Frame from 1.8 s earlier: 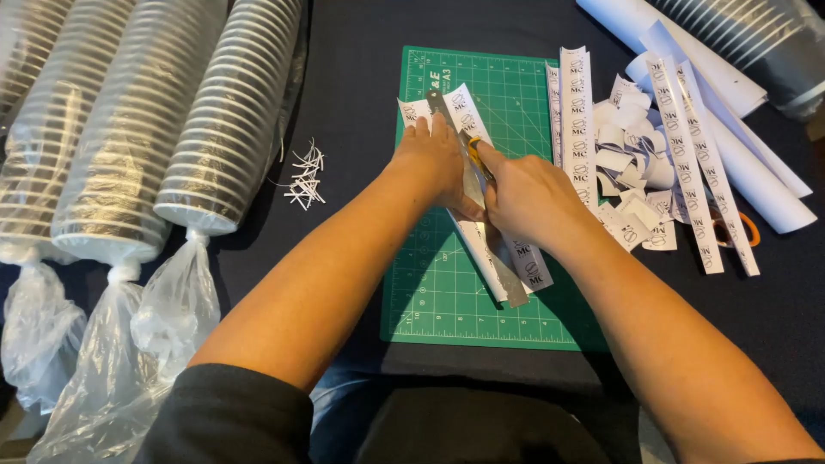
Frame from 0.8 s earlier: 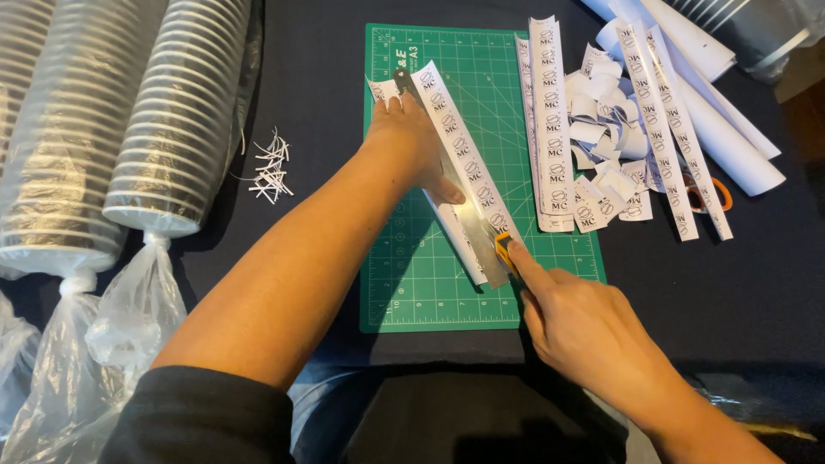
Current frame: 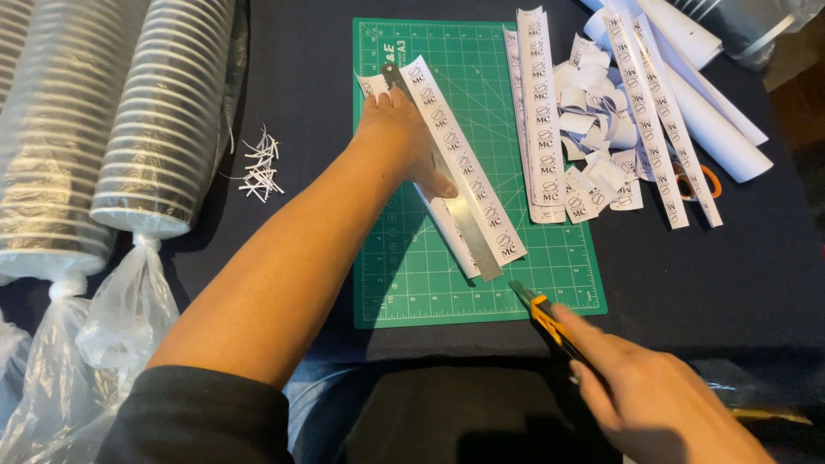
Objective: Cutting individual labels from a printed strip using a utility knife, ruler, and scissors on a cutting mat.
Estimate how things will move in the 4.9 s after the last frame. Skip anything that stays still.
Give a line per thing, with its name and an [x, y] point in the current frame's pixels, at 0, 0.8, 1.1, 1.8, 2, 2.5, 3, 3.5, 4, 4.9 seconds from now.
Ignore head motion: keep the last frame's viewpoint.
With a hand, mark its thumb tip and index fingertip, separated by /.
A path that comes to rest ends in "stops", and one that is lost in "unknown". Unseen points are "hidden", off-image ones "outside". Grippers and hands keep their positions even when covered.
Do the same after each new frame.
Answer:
steel ruler: [442, 170] [442, 174] [443, 173] [445, 154] [446, 154] [447, 156] [431, 165] [429, 163] [429, 162] [435, 173]
yellow and black utility knife: [554, 327] [553, 223] [605, 167] [495, 242] [497, 239] [489, 241] [482, 255] [480, 258] [477, 260] [491, 290]
printed label strip: [467, 160] [469, 129] [543, 116] stops
printed label strip: hidden hidden hidden [428, 175] [429, 171] [430, 173] [447, 151] [445, 150] [444, 152] [448, 163]
narrow white paper strip: [445, 226] [436, 214] [433, 215] hidden hidden hidden [422, 183] [419, 184] [419, 185] [418, 191]
left hand: [458, 201]/[415, 100] [460, 198]/[407, 106] [463, 194]/[408, 105] [441, 214]/[396, 133] [446, 211]/[400, 127] [427, 178]/[403, 139] [418, 139]/[389, 124] [415, 142]/[389, 98] stops
right hand: [577, 372]/[552, 302] [534, 239]/[551, 240] [584, 179]/[600, 200] [495, 258]/[500, 215] [498, 252]/[497, 223] [499, 255]/[493, 225] [484, 266]/[479, 224] [488, 268]/[477, 226] [487, 272]/[477, 225] [501, 295]/[501, 270]

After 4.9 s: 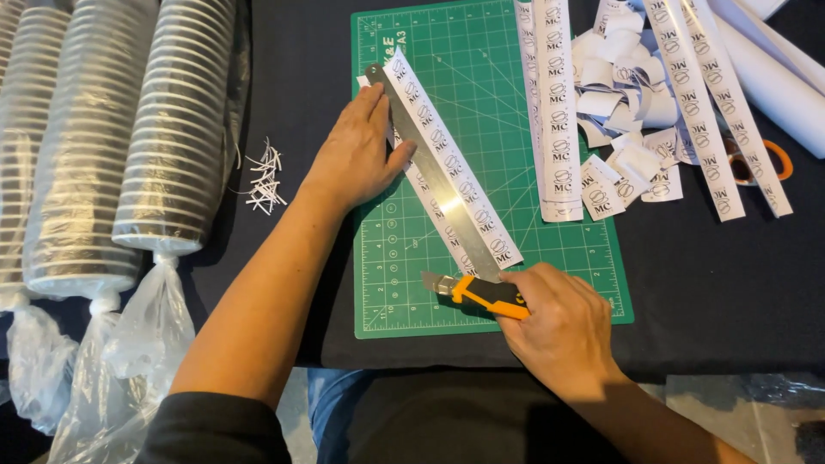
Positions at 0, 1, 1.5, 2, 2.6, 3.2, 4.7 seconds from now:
yellow and black utility knife: [496, 299] [492, 305] [491, 301] [490, 302] [489, 302] [489, 302] [398, 91]
narrow white paper strip: [423, 193] [420, 194] [419, 192] [420, 194] [420, 193] [428, 205] [442, 225]
left hand: [412, 144]/[385, 93] [412, 145]/[386, 96] [412, 145]/[386, 95] [410, 147]/[388, 95] [409, 147]/[387, 98] [431, 178]/[390, 91] [422, 179]/[386, 101]
right hand: [508, 304]/[506, 279] [502, 302]/[500, 283] [492, 303]/[499, 283] [503, 307]/[498, 281] [499, 307]/[497, 282] [498, 306]/[499, 281] [410, 115]/[396, 81]

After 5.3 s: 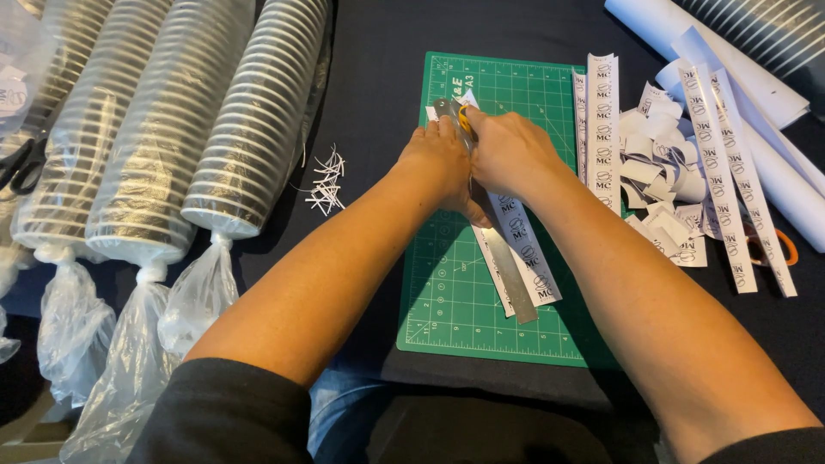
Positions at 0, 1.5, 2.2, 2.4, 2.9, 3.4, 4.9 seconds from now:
yellow and black utility knife: [468, 126] [537, 287] [567, 355] [573, 361] [595, 286] [636, 248] [555, 250]
printed label strip: [509, 209] [509, 209] [509, 209] [509, 209] [512, 196] [523, 192] [612, 156]
narrow white paper strip: [487, 254] [488, 258] [488, 258] [489, 258] [484, 243] [484, 239] [453, 161]
left hand: [477, 207]/[457, 135] [498, 231]/[464, 139] [499, 230]/[467, 142] [499, 231]/[464, 139] [497, 219]/[456, 122] [493, 215]/[479, 195] [460, 154]/[457, 127]
right hand: [480, 152]/[469, 120] [560, 330]/[540, 266] [592, 416]/[573, 342] [595, 422]/[580, 344] [561, 298]/[584, 268] [602, 259]/[606, 281] [546, 268]/[563, 243]

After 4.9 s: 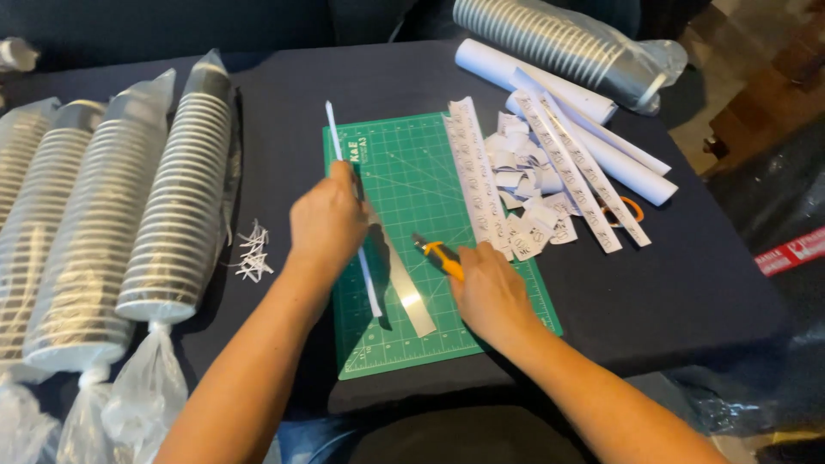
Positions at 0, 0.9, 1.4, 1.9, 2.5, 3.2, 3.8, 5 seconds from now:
yellow and black utility knife: [449, 263] [476, 285] stops
narrow white paper strip: [353, 213] [479, 157] hidden hidden hidden hidden hidden hidden
printed label strip: [567, 170] [567, 170] [549, 165] [545, 157] [477, 179] [484, 175] stops
printed label strip: [594, 174] [588, 166] [555, 162] [551, 154] hidden hidden hidden hidden
rolled white label sheet: [602, 153] [602, 153] [602, 153] [602, 153] [602, 153] [583, 148] [583, 148] [586, 96]
long folded white paper offcut: [598, 129] [598, 129] [598, 129] [598, 129] [598, 129] [573, 118] [573, 113] [574, 141]
left hand: [358, 206]/[348, 186] [489, 169]/[484, 158] unknown
right hand: [454, 280]/[463, 256] [618, 218]/[628, 213] [590, 228]/[594, 210] [604, 213]/[601, 200] [532, 163]/[539, 159] [617, 143]/[604, 145] [611, 139]/[609, 137] [612, 160]/[630, 135]

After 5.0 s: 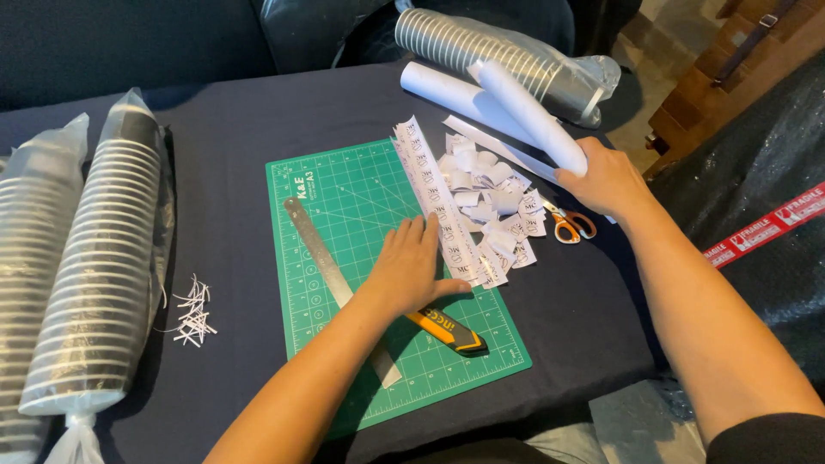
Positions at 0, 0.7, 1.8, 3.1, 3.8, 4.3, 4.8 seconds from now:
steel ruler: [342, 291] [342, 291] [342, 291] [359, 281] [439, 325] [452, 300] [491, 315]
yellow and black utility knife: [441, 326] [441, 326] hidden [403, 325] [537, 387] [529, 391] [537, 392]
printed label strip: [437, 202] [435, 166] [446, 193] stops
rolled white label sheet: [530, 117] [535, 115] [354, 244] [262, 281] [322, 292] [354, 294] [358, 293]
left hand: [470, 285]/[433, 217] [478, 217]/[457, 184] [345, 254]/[345, 225] [262, 292]/[271, 265] [328, 290]/[335, 274] [354, 273]/[361, 270] [395, 299]/[380, 290]
right hand: [562, 177]/[576, 150] [534, 178]/[538, 161] [374, 292]/[384, 251] [398, 348]/[420, 337] [524, 404]/[539, 389] [517, 412]/[523, 382] [516, 411]/[531, 396]

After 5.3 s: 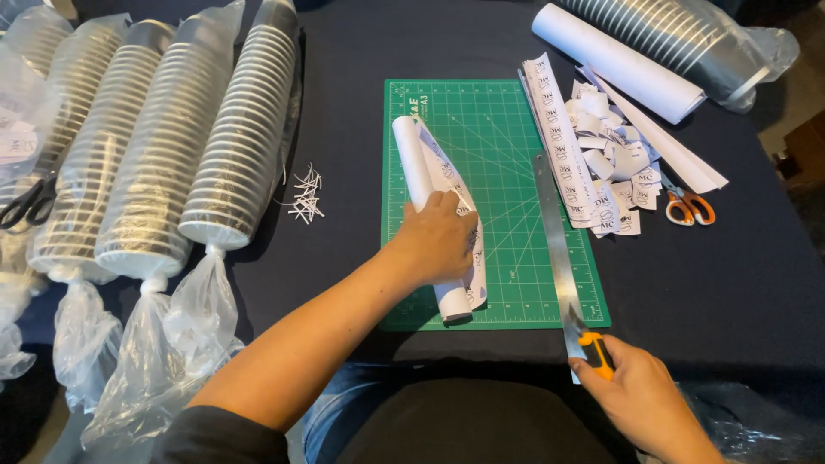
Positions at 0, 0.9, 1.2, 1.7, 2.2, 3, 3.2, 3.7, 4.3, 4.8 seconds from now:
steel ruler: [561, 267] [458, 191] [457, 196] [475, 203] [455, 207] [457, 219] [454, 216] [448, 215] [465, 211] [479, 241]
yellow and black utility knife: [599, 358] [518, 275] [516, 268] [528, 273] [501, 286] [531, 321] [526, 323] [527, 312] [527, 305] [530, 312]
rolled white label sheet: [433, 218] [428, 209] [423, 211] [437, 220] [428, 219] [419, 219] [416, 219] [425, 213] [433, 210] [448, 208]
left hand: [472, 248]/[469, 227] [449, 227]/[448, 204] [427, 191]/[426, 168] [431, 159]/[430, 140] [457, 189]/[434, 152] [457, 232]/[427, 168] [461, 229]/[423, 157] [432, 195]/[424, 190] [445, 196]/[437, 206] [493, 206]/[477, 170]
right hand: [575, 361]/[576, 362] [480, 264]/[481, 264] [490, 277]/[497, 287] [502, 280]/[509, 289] [502, 302]/[495, 271] [534, 320]/[519, 288] [506, 330]/[518, 289] [511, 325]/[518, 268] [519, 311]/[523, 294] [526, 319]/[511, 276]

